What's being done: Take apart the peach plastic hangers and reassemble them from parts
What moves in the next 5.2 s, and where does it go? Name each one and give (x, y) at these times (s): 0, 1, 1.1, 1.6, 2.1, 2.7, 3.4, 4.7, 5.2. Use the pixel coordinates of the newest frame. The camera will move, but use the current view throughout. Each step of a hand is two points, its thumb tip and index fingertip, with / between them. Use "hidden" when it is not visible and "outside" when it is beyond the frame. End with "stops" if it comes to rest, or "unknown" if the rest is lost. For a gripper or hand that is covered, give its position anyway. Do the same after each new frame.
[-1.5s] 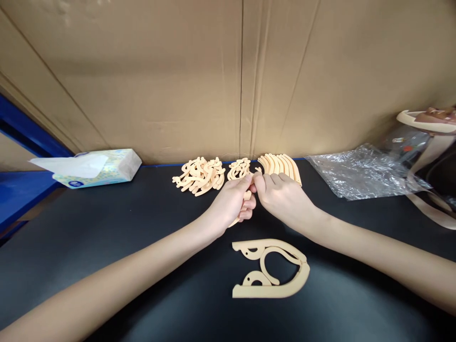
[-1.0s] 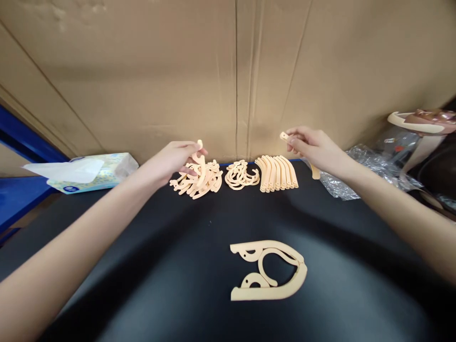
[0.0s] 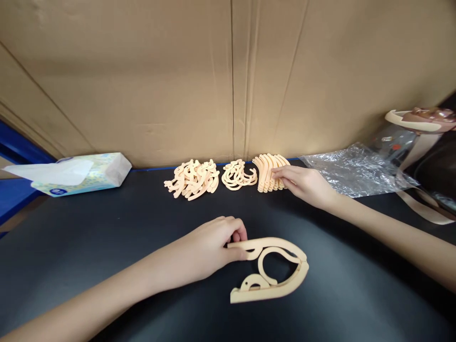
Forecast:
peach notched hanger end piece: (251, 252) (235, 228) (228, 208) (185, 173) hidden hidden hidden hidden hidden
peach curved hanger arm: (275, 242) (270, 205) (274, 204) (289, 194) (273, 180) (271, 201) (287, 165) (286, 166) hidden
peach hanger hook: (262, 259) (306, 267) (360, 240) (383, 236) (242, 210) (247, 241) hidden (236, 233) (237, 167)
peach folding hanger body arm: (274, 292) (341, 280) (339, 269) (268, 249) (215, 200) (223, 229) (233, 238) (273, 195) (303, 189)
peach notched hanger end piece: (252, 281) (370, 320) (369, 290) (261, 283) (208, 230) (217, 251) hidden (290, 234) (354, 241)
left hand: (248, 248)/(243, 247) (236, 195)/(231, 212) (226, 181)/(220, 196) (199, 159)/(194, 159) (241, 200)/(247, 194) (251, 235)/(265, 227) (253, 199)/(245, 222) (249, 200)/(240, 221) (240, 163)/(235, 175)
right hand: (282, 178)/(272, 179) (263, 197)/(262, 206) (265, 189)/(264, 202) (283, 168)/(277, 164) (279, 186)/(294, 184) (270, 206)/(260, 196) (282, 154)/(281, 150) (276, 193)/(267, 192) (284, 160)/(279, 172)

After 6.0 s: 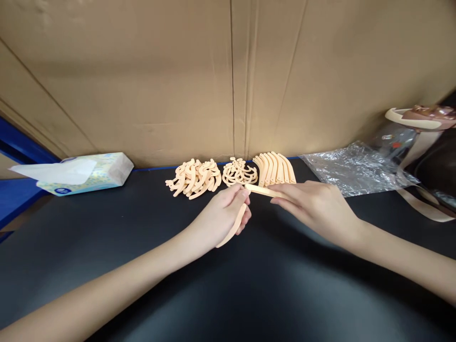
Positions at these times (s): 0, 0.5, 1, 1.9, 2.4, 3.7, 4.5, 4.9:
peach folding hanger body arm: (271, 193) (274, 200) (320, 161) (287, 166) (286, 165) (290, 169) (292, 175) (292, 175)
peach notched hanger end piece: (237, 220) (248, 198) (211, 168) hidden hidden hidden hidden hidden
left hand: (249, 189)/(248, 205) (256, 192)/(253, 206) (212, 153)/(210, 163) (266, 193)/(268, 177) (270, 191)/(277, 180) (268, 185)/(273, 177) (226, 246)/(228, 215) (225, 254)/(227, 220)
right hand: (276, 197)/(272, 191) (276, 194)/(268, 200) (303, 148)/(302, 152) (292, 174)/(286, 173) (288, 176)/(282, 172) (285, 181)/(284, 166) (260, 259)/(248, 215) (255, 245)/(245, 212)

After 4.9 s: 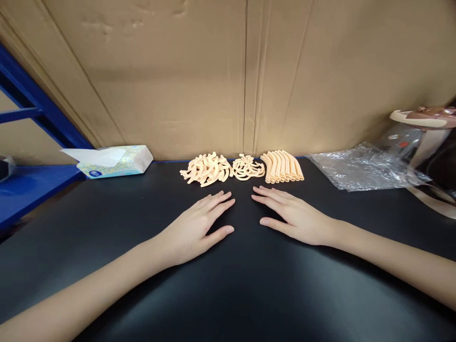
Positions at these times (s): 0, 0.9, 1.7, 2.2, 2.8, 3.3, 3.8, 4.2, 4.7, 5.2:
left hand: (232, 229)/(235, 203) (231, 238)/(236, 205) (228, 229)/(237, 207) (228, 230)/(237, 207) unknown

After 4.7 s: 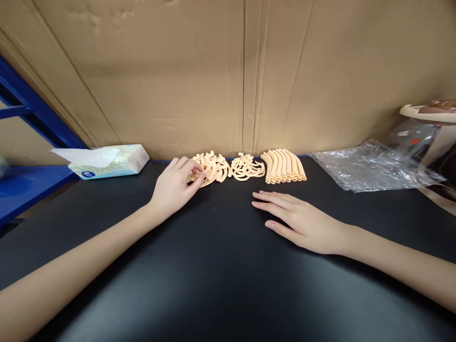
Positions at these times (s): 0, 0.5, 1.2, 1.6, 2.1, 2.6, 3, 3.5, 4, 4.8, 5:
peach notched hanger end piece: hidden hidden hidden hidden hidden (216, 172) (200, 162) (250, 207) (253, 213) (250, 217) (250, 217)
left hand: (202, 172)/(199, 174) (205, 175)/(199, 174) (211, 181)/(208, 176) (212, 180)/(217, 172) (212, 181)/(219, 182) (210, 177)/(210, 178) (199, 167)/(203, 164) (224, 206)/(241, 201) (243, 219)/(244, 220) (241, 222)/(238, 228) (241, 224)/(239, 227)

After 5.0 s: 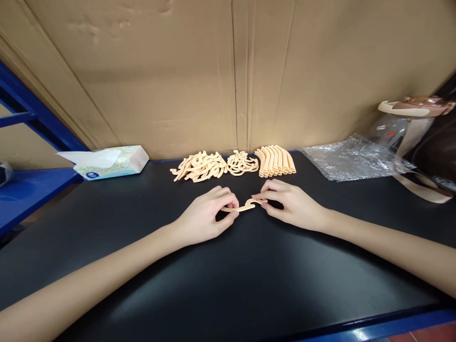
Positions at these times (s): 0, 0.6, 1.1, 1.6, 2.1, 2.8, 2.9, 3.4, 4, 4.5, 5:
peach notched hanger end piece: hidden hidden hidden hidden (190, 168) (200, 161) (200, 161) (210, 159) (250, 194) (245, 206) (243, 208)
left hand: (236, 212)/(235, 215) (233, 210)/(235, 212) (226, 195)/(226, 196) (187, 169)/(189, 167) (190, 170)/(191, 170) (190, 166)/(192, 165) (190, 165)/(192, 164) (197, 167)/(197, 166) (229, 199)/(232, 197) (236, 214)/(232, 211) (235, 213)/(232, 213)
right hand: (261, 204)/(251, 202) (264, 202)/(260, 204) (265, 200)/(260, 204) (265, 200)/(259, 204) (263, 200)/(258, 203) (263, 200)/(258, 203) (263, 200)/(258, 203) (264, 200)/(255, 194) (266, 188)/(261, 182) (262, 201)/(253, 194) (260, 204)/(252, 198)

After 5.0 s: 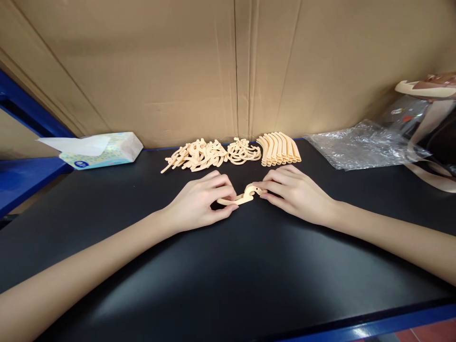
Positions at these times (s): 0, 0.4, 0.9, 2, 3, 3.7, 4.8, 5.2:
left hand: (235, 204)/(232, 204) (234, 201)/(242, 197) (235, 202)/(248, 198) (235, 198)/(244, 195) (232, 188)/(236, 183) (243, 140)/(243, 142) (247, 135)/(244, 138) (239, 134)/(239, 138)
right hand: (263, 194)/(254, 188) (264, 192)/(254, 186) (266, 190)/(254, 186) (264, 189)/(258, 187) (264, 188)/(258, 185) (266, 186)/(261, 189) (268, 185)/(262, 185) (268, 185)/(262, 184)

